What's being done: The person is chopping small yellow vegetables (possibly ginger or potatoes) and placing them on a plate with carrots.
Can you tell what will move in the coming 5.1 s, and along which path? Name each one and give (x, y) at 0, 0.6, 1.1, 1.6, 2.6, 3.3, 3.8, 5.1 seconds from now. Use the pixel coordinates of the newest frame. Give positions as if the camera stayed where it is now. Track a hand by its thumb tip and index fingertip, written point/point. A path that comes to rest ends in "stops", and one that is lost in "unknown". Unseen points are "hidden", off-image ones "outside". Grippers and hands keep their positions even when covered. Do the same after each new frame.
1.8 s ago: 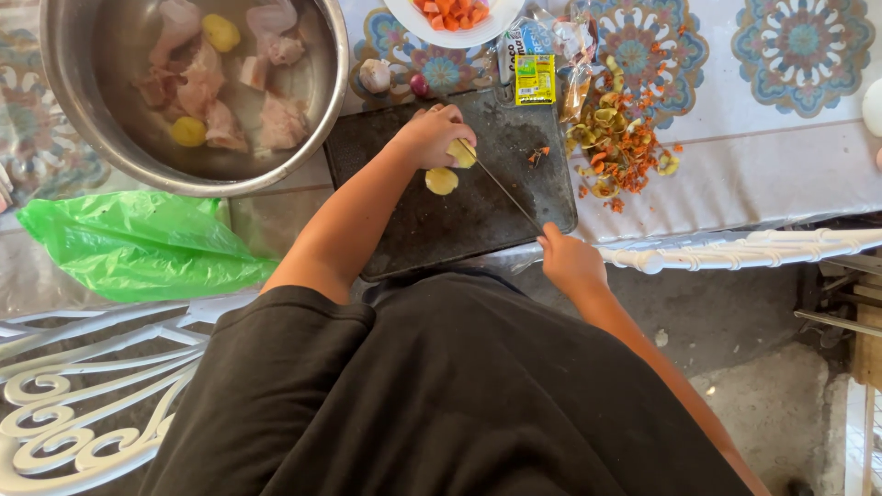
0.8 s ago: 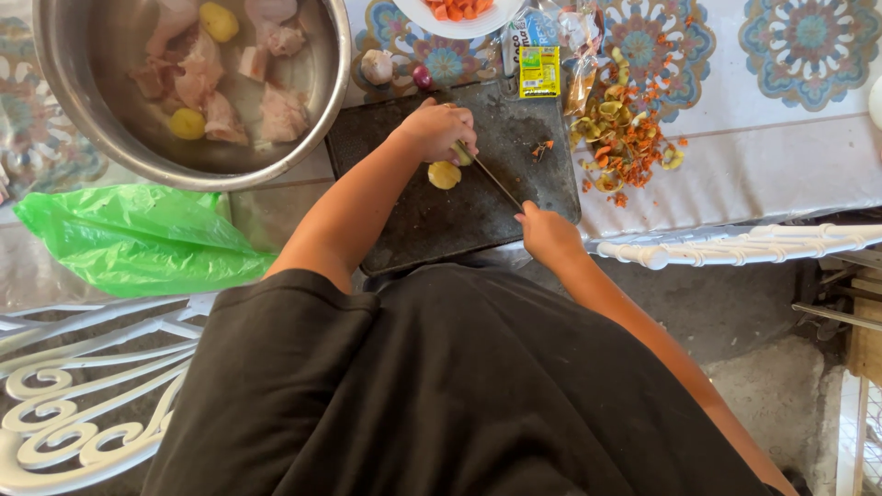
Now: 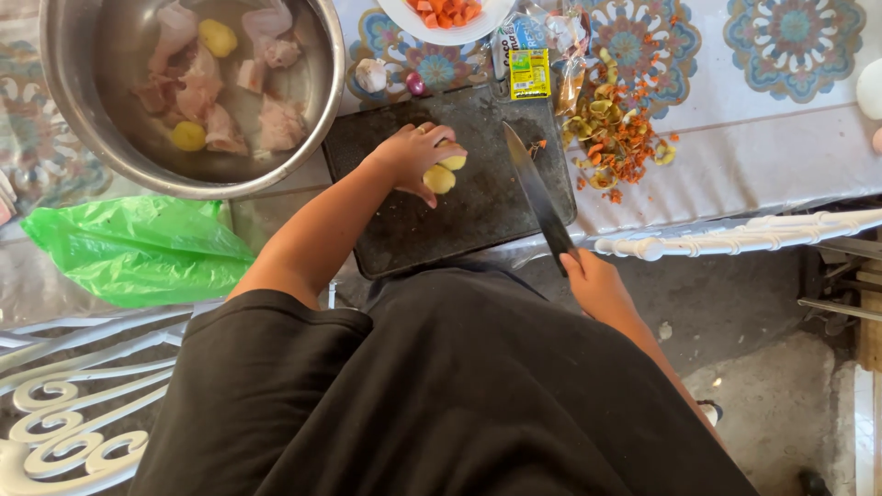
large kitchen knife with black handle: (542, 204) (478, 193) (472, 192) (469, 186) (464, 188) (460, 192) (460, 191) (498, 196)
left hand: (430, 208)/(462, 154) (463, 195)/(432, 142) (460, 195)/(431, 143) (449, 193)/(444, 155) (450, 198)/(444, 159) (444, 192)/(435, 155) (445, 193)/(435, 156) (463, 201)/(441, 138)
right hand: (564, 256)/(568, 264) (495, 240)/(503, 243) (486, 238)/(495, 238) (485, 236)/(492, 237) (477, 231)/(488, 234) (479, 243)/(488, 246) (474, 235)/(483, 239) (509, 226)/(511, 235)

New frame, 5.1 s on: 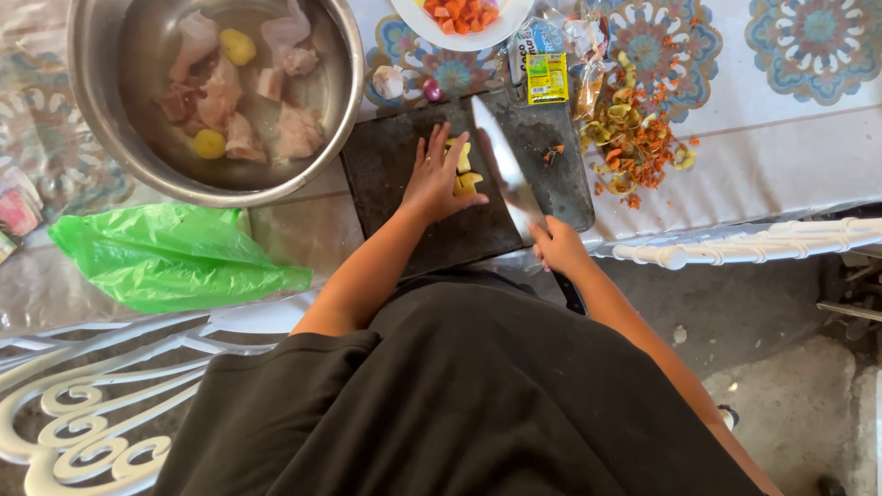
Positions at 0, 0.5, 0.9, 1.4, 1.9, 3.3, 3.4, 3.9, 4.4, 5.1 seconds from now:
large kitchen knife with black handle: (518, 193) (511, 206) (478, 217) (485, 159) outside (524, 136) (518, 136) (490, 146) (507, 173) (501, 199)
cut yellow potato pieces: (463, 167) (460, 166) (454, 157) (447, 79) outside outside outside outside outside hidden
peeled yellow potato: (237, 47) (237, 47) (237, 47) (237, 47) (237, 47) (237, 47) (237, 47) (280, 43) (343, 38) (465, 164)
left hand: (484, 198)/(464, 134) (477, 185)/(465, 140) (469, 174)/(458, 142) (465, 91)/(460, 68) outside outside (304, 5)/outside (287, 38)/(275, 14) (354, 37)/(337, 13) (474, 161)/(455, 152)
right hand: (530, 224)/(531, 233) (521, 235)/(528, 250) (485, 243)/(487, 255) (486, 181)/(499, 198) (483, 13)/(492, 35) (527, 164)/(526, 177) (522, 163)/(518, 175) (498, 173)/(507, 189) (514, 201)/(521, 214) (520, 241)/(529, 239)

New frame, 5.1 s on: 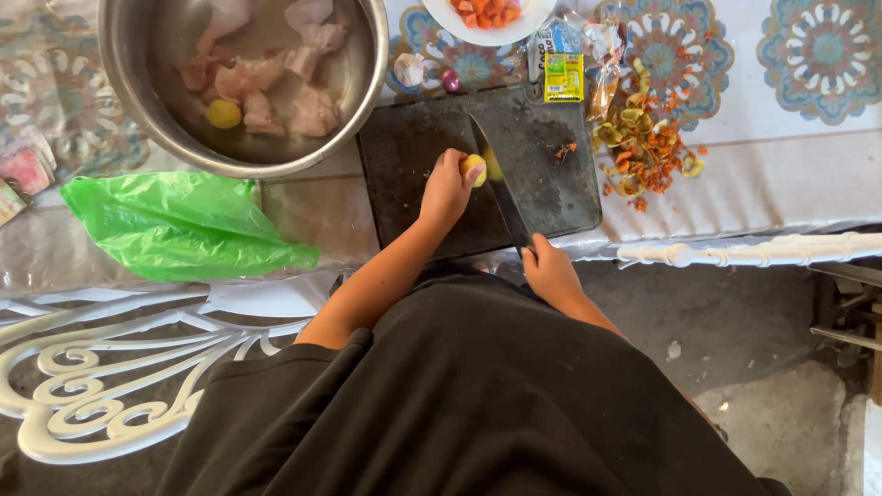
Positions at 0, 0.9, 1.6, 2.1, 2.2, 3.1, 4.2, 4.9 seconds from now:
large kitchen knife with black handle: (507, 207) (496, 178) (492, 175) (489, 173) (490, 177) (512, 228) (528, 220) (510, 208)
peeled yellow potato: (474, 169) (476, 163) (476, 162) (480, 159) (479, 163) (482, 159) (469, 143) (475, 167)
left hand: (482, 167)/(464, 158) (481, 162)/(466, 150) (478, 159)/(464, 154) (480, 157)/(466, 155) (480, 158)/(466, 156) (488, 165)/(490, 163) (470, 161)/(460, 145) (468, 196)/(456, 164)
right hand: (523, 249)/(532, 248) (512, 235)/(518, 235) (505, 228)/(515, 230) (502, 224)/(513, 224) (502, 229)/(511, 224) (538, 274)/(545, 273) (546, 259)/(553, 255) (541, 255)/(546, 250)

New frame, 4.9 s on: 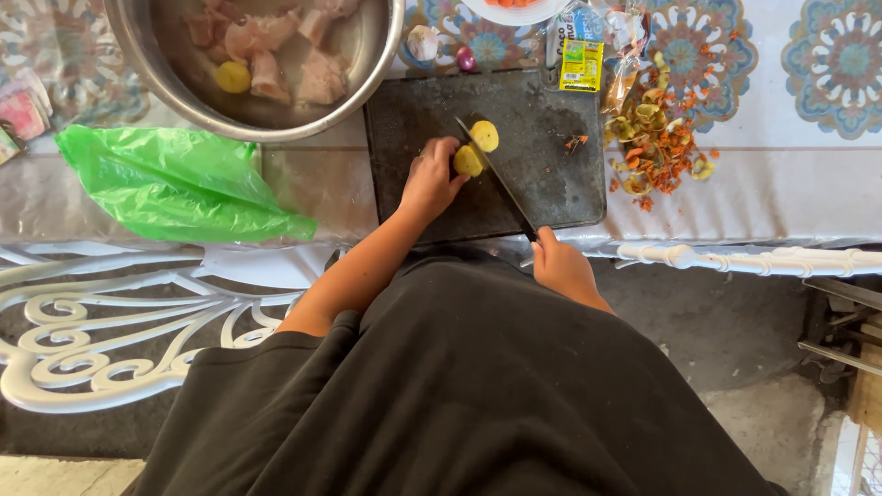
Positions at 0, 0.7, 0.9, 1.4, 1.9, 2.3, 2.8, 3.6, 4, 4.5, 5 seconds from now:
large kitchen knife with black handle: (509, 194) (500, 195) (501, 195) (519, 219) (527, 190) (522, 177) (518, 174) (544, 202) (517, 182) (497, 168) (495, 168)
left hand: (466, 179)/(457, 144) (466, 171)/(471, 159) (467, 169)/(471, 159) (467, 172)/(476, 160) (472, 169)/(498, 96) (474, 146)/(487, 135) (473, 147)/(486, 136) (469, 187)/(489, 149) (490, 170)/(477, 119) (476, 172)/(467, 119) (473, 171)/(463, 122)
right hand: (535, 244)/(541, 240) (532, 244)/(539, 242) (532, 247)/(539, 245) (555, 269)/(562, 266) (558, 238)/(566, 235) (547, 214)/(556, 214) (540, 213)/(544, 210) (559, 255)/(566, 254) (527, 235)/(534, 230) (505, 222)/(514, 218) (503, 220)/(511, 216)

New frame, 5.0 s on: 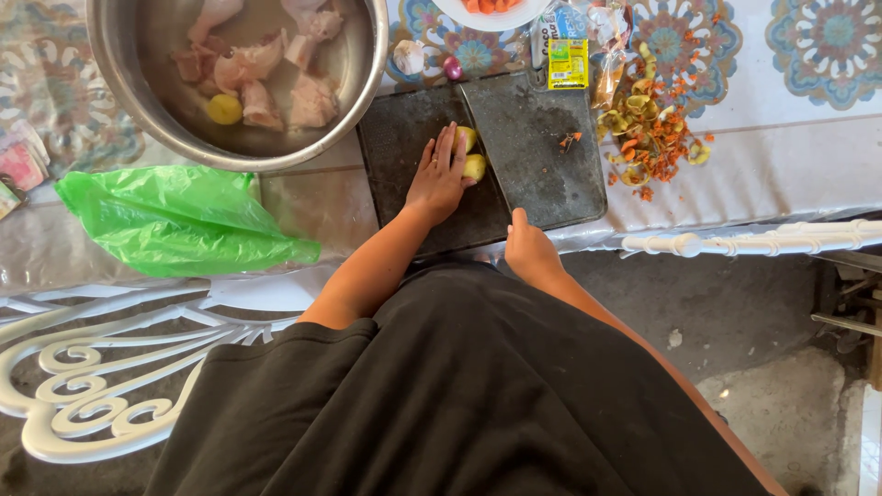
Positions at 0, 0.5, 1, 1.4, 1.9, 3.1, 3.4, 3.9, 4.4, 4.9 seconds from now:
large kitchen knife with black handle: (498, 176) (498, 174) (494, 177) (493, 176) (493, 177) (497, 190) (500, 186) (537, 196) (503, 209) (502, 192)
peeled yellow potato: (470, 154) (474, 155) (478, 156) (478, 159) (477, 157) (478, 154) (480, 164) (475, 160) (475, 159) (479, 123)
left hand: (476, 181)/(462, 134) (473, 175)/(468, 134) (476, 171)/(470, 132) (477, 176)/(471, 135) (474, 173)/(464, 135) (475, 177)/(463, 133) (477, 177)/(471, 121) (485, 176)/(470, 107) (492, 178)/(474, 135) (497, 129)/(492, 101)
right hand: (510, 227)/(517, 223) (512, 229)/(519, 225) (509, 226)/(518, 229) (503, 224)/(515, 223) (507, 224)/(516, 226) (501, 221)/(503, 220) (519, 233)/(530, 234) (555, 234)/(565, 241) (516, 231)/(517, 240) (506, 200)/(514, 214)

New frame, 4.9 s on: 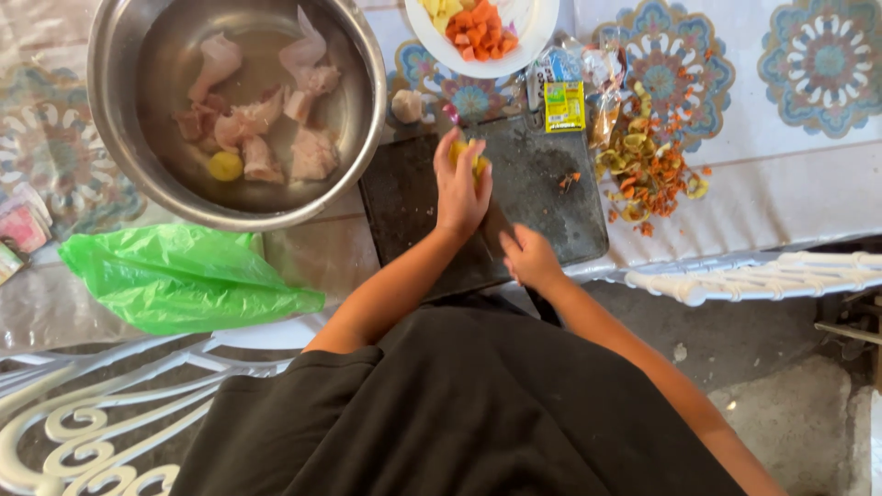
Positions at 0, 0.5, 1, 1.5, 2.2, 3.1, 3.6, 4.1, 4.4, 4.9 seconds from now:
large kitchen knife with black handle: (496, 227) (502, 58) (533, 58) (566, 45) (518, 91) (521, 209) (525, 242) (512, 225) (505, 225) (501, 222)
peeled yellow potato: (470, 158) outside outside outside outside outside hidden hidden hidden hidden
small round peeled yellow potato: (225, 165) (225, 165) (225, 165) (225, 165) (225, 165) (441, 191) (485, 205) (486, 195) stops
left hand: (487, 169)/(481, 143) outside outside (452, 32)/(422, 2) (274, 103)/(248, 93) (450, 202)/(435, 173) (485, 207)/(480, 189) (483, 197)/(472, 184) stops
right hand: (500, 236)/(508, 249) (508, 78)/(514, 95) (541, 84)/(544, 100) (577, 74)/(584, 65) (538, 131)/(542, 134) (533, 242)/(535, 252) (535, 292)/(539, 292) (526, 281)/(532, 270) (523, 283)/(528, 272) (521, 287)/(531, 274)

